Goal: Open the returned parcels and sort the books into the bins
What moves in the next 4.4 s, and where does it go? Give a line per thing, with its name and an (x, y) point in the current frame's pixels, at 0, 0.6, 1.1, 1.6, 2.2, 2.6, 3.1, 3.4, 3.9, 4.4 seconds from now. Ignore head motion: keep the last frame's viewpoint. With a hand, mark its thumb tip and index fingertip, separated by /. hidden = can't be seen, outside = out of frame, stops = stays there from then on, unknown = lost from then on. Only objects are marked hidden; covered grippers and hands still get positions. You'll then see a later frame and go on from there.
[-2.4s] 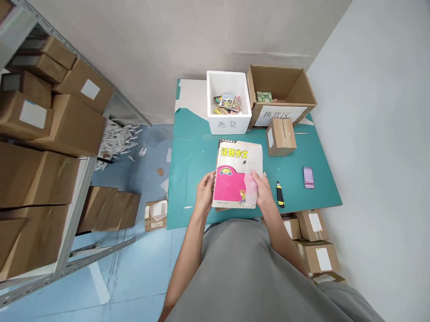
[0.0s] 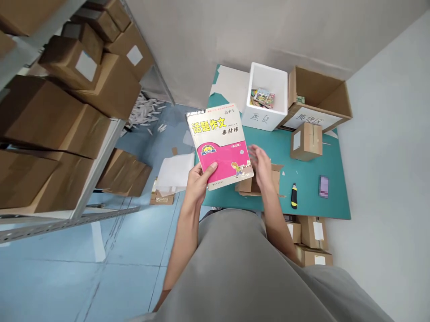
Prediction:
pink and white book: (220, 147) (284, 148) (285, 144) (301, 150) (297, 167) (320, 180) (292, 239) (289, 250) (308, 264) (295, 257)
left hand: (218, 163)/(217, 160) (273, 165)/(262, 146) (280, 155)/(275, 153) (290, 162)/(281, 154) (298, 177)/(284, 173) (322, 214)/(311, 198) (277, 256)/(271, 238) (289, 276)/(278, 251) (297, 287)/(277, 249) (295, 290)/(281, 260)

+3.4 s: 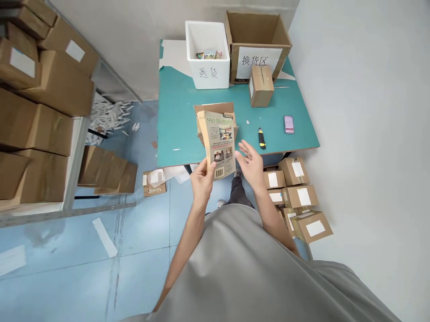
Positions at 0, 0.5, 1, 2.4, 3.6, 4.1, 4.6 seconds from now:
pink and white book: (218, 145) (231, 145) (227, 149) (221, 139) (225, 145) (219, 154) (229, 141)
left hand: (217, 161)/(216, 155) (222, 164)/(211, 150) (221, 167)/(221, 162) (229, 176)/(226, 163) (213, 161)/(205, 150) (190, 147)/(187, 146) (216, 120)/(211, 120)
right hand: (233, 151)/(238, 140) (249, 149)/(242, 140) (247, 153)/(245, 145) (213, 161)/(217, 148) (224, 144)/(217, 149) (217, 145)/(221, 139) (245, 121)/(246, 121)

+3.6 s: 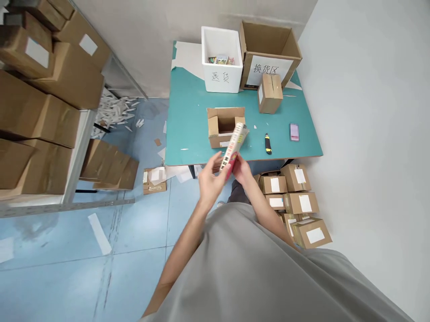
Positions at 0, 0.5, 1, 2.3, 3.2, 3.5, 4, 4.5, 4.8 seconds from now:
pink and white book: (233, 148) (228, 157) (237, 146) (265, 55) stops
opened cardboard box: (225, 126) (225, 126) (225, 126) (225, 126) (225, 127) (222, 122) (214, 127) (217, 127) (212, 120)
left hand: (229, 164)/(221, 153) (208, 149)/(205, 148) (233, 125)/(226, 124) (243, 41)/(232, 39) (211, 132)/(204, 126) (201, 125)/(203, 128) (196, 144)/(200, 141) (206, 117)/(203, 119) (218, 111)/(220, 106)
right hand: (238, 148)/(229, 152) (234, 148)/(236, 143) (260, 128)/(259, 128) (277, 63)/(273, 68) (234, 131)/(240, 124) (246, 121)/(248, 130) (231, 140)/(232, 140) (229, 116)/(231, 116) (228, 125)/(232, 129)

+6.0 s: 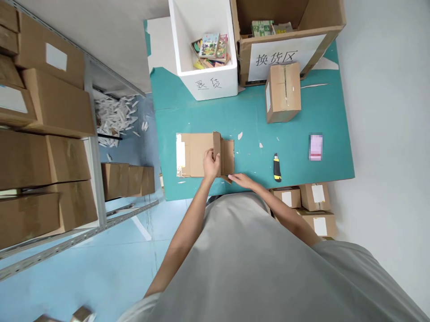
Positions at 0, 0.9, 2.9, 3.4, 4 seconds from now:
opened cardboard box: (204, 156) (208, 151) (236, 257) stops
left hand: (217, 153)/(216, 153) (199, 171)/(194, 172) (240, 292)/(242, 285) (255, 273)/(256, 267) (266, 217)/(262, 212)
right hand: (227, 177)/(229, 184) (227, 170)/(229, 167) (206, 310)/(202, 310) (243, 308)/(243, 308) (283, 241)/(283, 239)

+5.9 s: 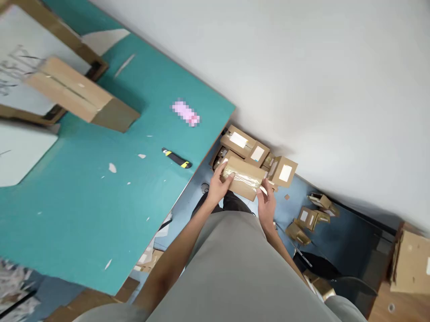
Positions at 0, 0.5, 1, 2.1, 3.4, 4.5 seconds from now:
parcel with yellow tape and white label: (243, 176) (111, 194) (109, 217) stops
parcel with yellow tape and white label: (284, 172) (284, 172) (284, 172) (282, 169) (136, 181) (136, 181)
left hand: (233, 173)/(229, 163) (135, 209)/(130, 197) (211, 190)/(209, 179) (276, 184)/(273, 175) (192, 196)/(194, 193) (229, 140)/(224, 133)
right hand: (258, 189)/(263, 176) (158, 198)/(165, 183) (232, 180)/(234, 174) (287, 179)/(288, 180) (198, 204)/(197, 194) (244, 152)/(244, 151)

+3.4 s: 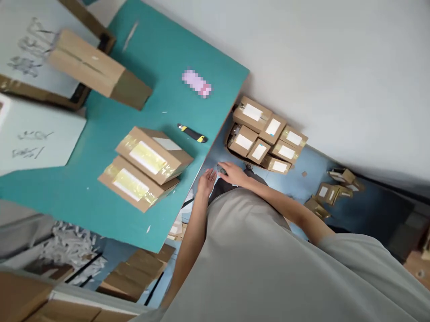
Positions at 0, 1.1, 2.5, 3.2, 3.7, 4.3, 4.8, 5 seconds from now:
parcel with yellow tape and white label: (133, 185) (133, 185) (133, 185) (133, 185) (133, 185) (109, 154) (73, 139) (66, 142)
parcel with yellow tape and white label: (153, 156) (153, 156) (153, 156) (153, 156) (155, 152) (108, 125) (77, 106) (77, 110)
wide parcel with clear tape and white label: (253, 114) (251, 112) (185, 222) (123, 218) (119, 220) (76, 193) (35, 173) (36, 175)
small parcel with side label: (99, 70) (99, 70) (99, 70) (99, 70) (99, 70) (99, 70) (99, 70) (111, 72)
left hand: (210, 168)/(212, 165) (240, 113)/(235, 106) (177, 243)/(176, 240) (104, 220)/(91, 211) (161, 219)/(133, 218) (126, 191)/(96, 191) (96, 173)/(62, 173) (99, 172)/(62, 175)
right hand: (218, 174)/(215, 165) (258, 124)/(257, 124) (209, 209)/(214, 203) (150, 257)/(150, 235) (168, 164)/(175, 141) (128, 134)/(128, 112) (103, 117)/(105, 97) (95, 104)/(96, 91)

